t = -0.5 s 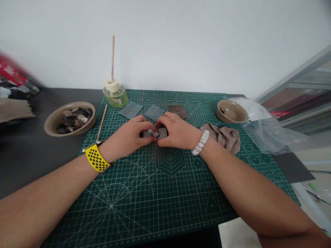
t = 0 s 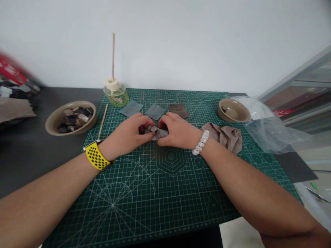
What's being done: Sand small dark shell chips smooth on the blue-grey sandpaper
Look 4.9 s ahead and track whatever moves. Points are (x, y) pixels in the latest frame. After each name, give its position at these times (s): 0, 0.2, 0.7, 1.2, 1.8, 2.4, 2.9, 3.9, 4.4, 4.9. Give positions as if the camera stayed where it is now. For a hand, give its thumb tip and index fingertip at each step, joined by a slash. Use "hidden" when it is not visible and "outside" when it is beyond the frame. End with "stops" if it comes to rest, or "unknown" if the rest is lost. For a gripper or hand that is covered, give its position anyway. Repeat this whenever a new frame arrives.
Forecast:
small dark shell chip: (153, 128) (150, 124) (147, 115) (146, 114) (146, 114) (146, 113) (144, 112) (150, 126) hidden hidden
blue-grey sandpaper piece: (158, 133) (159, 130) (160, 112) (154, 117) (155, 118) (153, 117) (159, 129) (174, 106) (172, 105) (165, 106)
left hand: (155, 132)/(153, 130) (153, 128)/(151, 125) (149, 121)/(145, 113) (148, 118)/(144, 115) (150, 118)/(143, 114) (148, 117)/(144, 115) (145, 117)/(139, 113) (153, 128)/(147, 129) stops
right hand: (160, 141)/(159, 129) (160, 137)/(157, 125) (158, 117)/(155, 121) (152, 121)/(142, 114) (154, 120)/(142, 110) (156, 120)/(140, 109) (154, 127)/(150, 116) (177, 108)/(169, 104) (173, 111)/(167, 105) (167, 114)/(158, 108)

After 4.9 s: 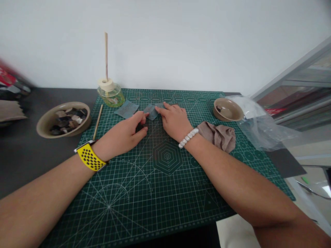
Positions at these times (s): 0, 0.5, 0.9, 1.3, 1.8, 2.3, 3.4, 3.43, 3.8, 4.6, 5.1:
blue-grey sandpaper piece: (160, 107) (152, 108) (163, 106) stops
blue-grey sandpaper piece: (151, 112) (151, 112) (151, 112) (149, 110) (151, 111) (157, 112) (154, 112) (154, 112) (145, 120) (145, 120) (147, 118)
brown sandpaper piece: (175, 110) (175, 110) (186, 108) stops
left hand: (149, 128)/(143, 127) (144, 125)/(140, 125) (145, 127)/(142, 128) (146, 127)/(143, 128) (142, 116)/(135, 118) (141, 113)/(132, 111) (146, 120)/(141, 118) (146, 120)/(141, 118) (144, 119)/(139, 120) stops
right hand: (163, 114)/(155, 108) (158, 115)/(146, 108) (166, 113)/(161, 106) (150, 124)/(148, 116) (149, 126)/(146, 117) (157, 112)/(153, 113) (152, 114)/(147, 115) (153, 114)/(145, 113) (150, 122)/(132, 112) (152, 122)/(131, 111) (153, 120)/(136, 108)

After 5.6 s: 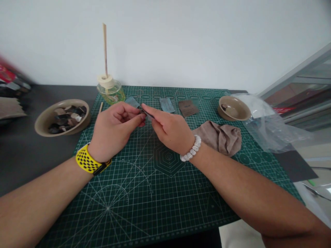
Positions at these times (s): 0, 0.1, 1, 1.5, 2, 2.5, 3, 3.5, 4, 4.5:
small dark shell chip: (143, 113) (144, 113) (141, 115) (141, 113) (145, 115) (146, 117) (143, 117) (145, 121) (145, 118) (146, 117)
blue-grey sandpaper piece: (149, 115) (150, 116) (145, 116) (150, 118) (154, 119) (156, 122) (160, 120) (156, 121) (157, 117) (153, 121)
left hand: (145, 116)/(140, 116) (146, 117)/(140, 116) (144, 120)/(139, 120) (145, 119)/(137, 118) (147, 119)/(141, 120) (149, 123)/(143, 121) (147, 121)/(140, 118) (147, 125)/(140, 123) (147, 121)/(142, 125) (146, 121)/(142, 124)
right hand: (154, 118)/(138, 106) (153, 118)/(138, 106) (152, 121)/(134, 108) (154, 121)/(138, 106) (154, 119)/(139, 111) (148, 123)/(155, 121) (151, 110)/(159, 117) (153, 113)/(158, 114) (152, 119)/(141, 115) (154, 121)/(138, 112)

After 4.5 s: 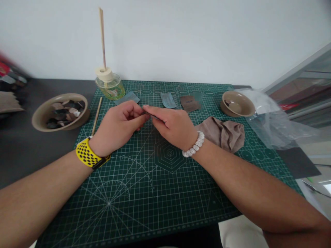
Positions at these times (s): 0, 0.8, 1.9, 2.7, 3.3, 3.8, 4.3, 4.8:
left hand: (147, 116)/(142, 120) (145, 116)/(140, 117) (147, 115)/(138, 112) (147, 113)/(139, 113) (145, 114)/(140, 115) (146, 116)/(143, 117) (146, 115)/(142, 117) (148, 116)/(142, 114)
right hand: (155, 117)/(138, 107) (154, 119)/(137, 106) (157, 116)/(144, 104) (155, 117)/(142, 104) (156, 116)/(136, 104) (155, 117)/(136, 105) (156, 117)/(135, 106) (158, 114)/(144, 103)

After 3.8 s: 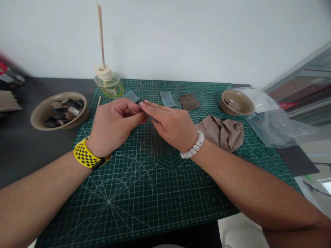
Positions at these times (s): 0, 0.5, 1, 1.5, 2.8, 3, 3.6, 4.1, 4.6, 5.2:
right hand: (154, 115)/(135, 104) (155, 116)/(135, 105) (158, 113)/(143, 102) (153, 114)/(138, 105) (160, 112)/(142, 99) (155, 115)/(136, 104) (156, 115)/(140, 103) (158, 113)/(144, 103) (155, 116)/(140, 105) (156, 116)/(142, 105)

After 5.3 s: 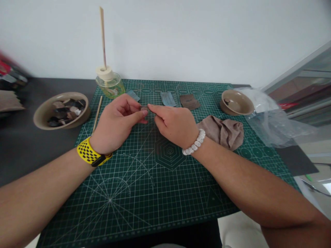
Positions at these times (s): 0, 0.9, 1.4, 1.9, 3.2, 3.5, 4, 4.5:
left hand: (148, 113)/(138, 111) (154, 115)/(147, 110) (154, 112)/(147, 110) (155, 114)/(146, 112) (156, 113)/(146, 110) stops
right hand: (157, 115)/(145, 106) (149, 114)/(144, 110) (150, 111)/(147, 109) (145, 114)/(147, 111) (146, 111)/(146, 110) stops

